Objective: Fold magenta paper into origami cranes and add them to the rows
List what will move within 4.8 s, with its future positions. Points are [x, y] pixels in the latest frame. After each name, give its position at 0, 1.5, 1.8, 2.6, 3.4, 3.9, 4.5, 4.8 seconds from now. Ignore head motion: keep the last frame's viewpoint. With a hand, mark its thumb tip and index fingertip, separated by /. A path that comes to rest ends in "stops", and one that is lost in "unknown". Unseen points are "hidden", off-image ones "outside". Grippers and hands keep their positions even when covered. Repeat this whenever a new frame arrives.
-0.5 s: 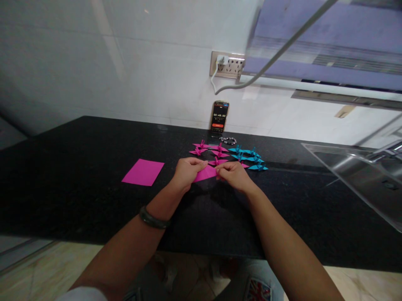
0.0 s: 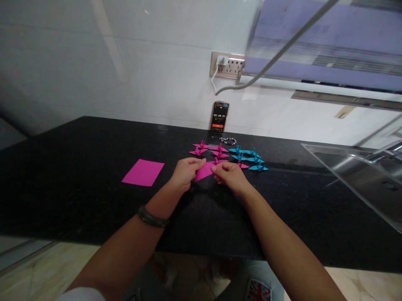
folded magenta paper: [205, 171] [210, 164] [211, 174] [210, 170] [212, 169] [212, 178] stops
left hand: [208, 160]/[205, 163] [206, 159]/[204, 163] [213, 166]/[211, 168] [213, 162]/[210, 166] [213, 164]/[210, 165] [214, 164]/[215, 168] stops
right hand: [214, 167]/[216, 173] [216, 165]/[214, 166] [215, 166]/[214, 162] [221, 162]/[216, 159] [222, 161]/[221, 160] [217, 165]/[214, 165] stops

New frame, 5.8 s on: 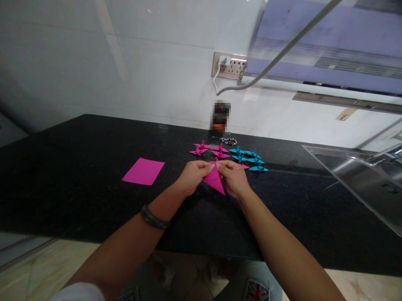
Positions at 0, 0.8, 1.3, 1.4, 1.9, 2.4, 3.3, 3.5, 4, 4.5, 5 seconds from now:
folded magenta paper: [215, 179] [209, 173] [209, 172] [209, 172] [208, 173] [208, 172] [214, 166] [216, 163] [219, 175] [218, 175] [215, 165]
left hand: [216, 166]/[216, 170] [209, 160]/[209, 163] [210, 160]/[209, 164] [210, 160]/[210, 163] [211, 160]/[209, 161] [207, 156]/[208, 161] [214, 163]/[212, 168] [213, 162]/[211, 164] [217, 170]/[216, 172] [216, 169]/[214, 171] [212, 163]/[213, 166]
right hand: [217, 165]/[216, 165] [209, 172]/[212, 172] [213, 169]/[214, 175] [213, 169]/[215, 175] [213, 170]/[216, 177] [213, 171]/[215, 178] [218, 164]/[216, 168] [221, 162]/[219, 165] [224, 158]/[219, 165] [223, 160]/[222, 166] [220, 165]/[217, 164]

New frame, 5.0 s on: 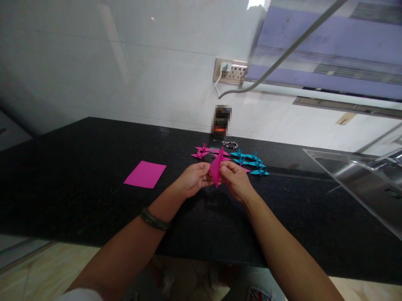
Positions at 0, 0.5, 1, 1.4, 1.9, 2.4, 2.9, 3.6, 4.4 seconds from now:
folded magenta paper: [216, 168] [215, 169] [214, 169] [214, 169] [219, 170] [218, 176] [216, 175] [217, 163] [219, 169]
left hand: [213, 167]/[214, 170] [213, 167]/[213, 169] [212, 166]/[212, 169] [211, 166]/[212, 169] [212, 166]/[214, 169] [215, 166]/[214, 179] [214, 166]/[212, 175] [214, 165]/[212, 168] [221, 177]/[214, 182]

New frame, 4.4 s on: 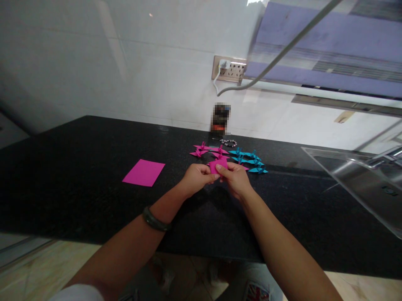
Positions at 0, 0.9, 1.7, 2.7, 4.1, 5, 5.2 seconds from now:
folded magenta paper: [217, 167] [219, 168] [215, 162] [211, 168] [212, 168] [209, 168] [208, 169]
left hand: [220, 175]/[213, 180] [217, 170]/[213, 177] [214, 168]/[209, 174] [213, 164]/[211, 171] [210, 162]/[214, 159] [209, 161]/[213, 161] [208, 161]/[211, 162]
right hand: [217, 166]/[215, 169] [218, 167]/[215, 168] [228, 158]/[227, 160] [215, 168]/[215, 174] [219, 165]/[217, 165] [217, 169]/[212, 161] [217, 172]/[210, 164]

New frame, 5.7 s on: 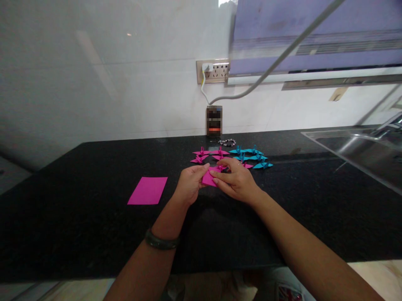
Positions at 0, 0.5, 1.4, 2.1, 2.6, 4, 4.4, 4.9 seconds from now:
left hand: [210, 167]/[212, 171] [212, 169]/[210, 169] [211, 167]/[209, 171] [212, 170]/[214, 167] [212, 170]/[214, 167] [212, 168]/[214, 175] [212, 169]/[210, 172] [217, 174]/[216, 179]
right hand: [218, 182]/[210, 174] [215, 175]/[218, 182] [215, 178]/[215, 179] [220, 169]/[219, 176] [220, 168]/[219, 176] [216, 176]/[215, 178] [214, 175]/[220, 182] [221, 172]/[223, 176]

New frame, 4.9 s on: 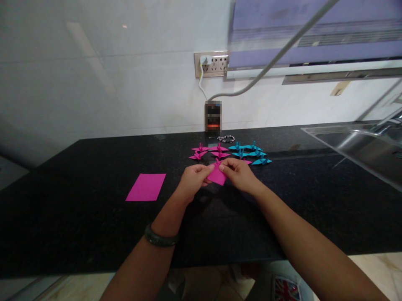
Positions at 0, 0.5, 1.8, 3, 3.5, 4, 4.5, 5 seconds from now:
folded magenta paper: [217, 175] [206, 166] [211, 167] [217, 165] [219, 164] [220, 163] [218, 164] [211, 170]
left hand: [215, 170]/[214, 175] [208, 164]/[207, 171] [212, 166]/[212, 174] [214, 167]/[213, 175] [212, 164]/[214, 175] [215, 170]/[215, 174] [214, 168]/[212, 173] [210, 165]/[211, 168]
right hand: [220, 168]/[221, 172] [219, 172]/[218, 166] [217, 169]/[217, 172] [216, 167]/[216, 168] [217, 166]/[219, 169] [215, 169]/[215, 172] [219, 164]/[217, 167] [220, 173]/[211, 169]

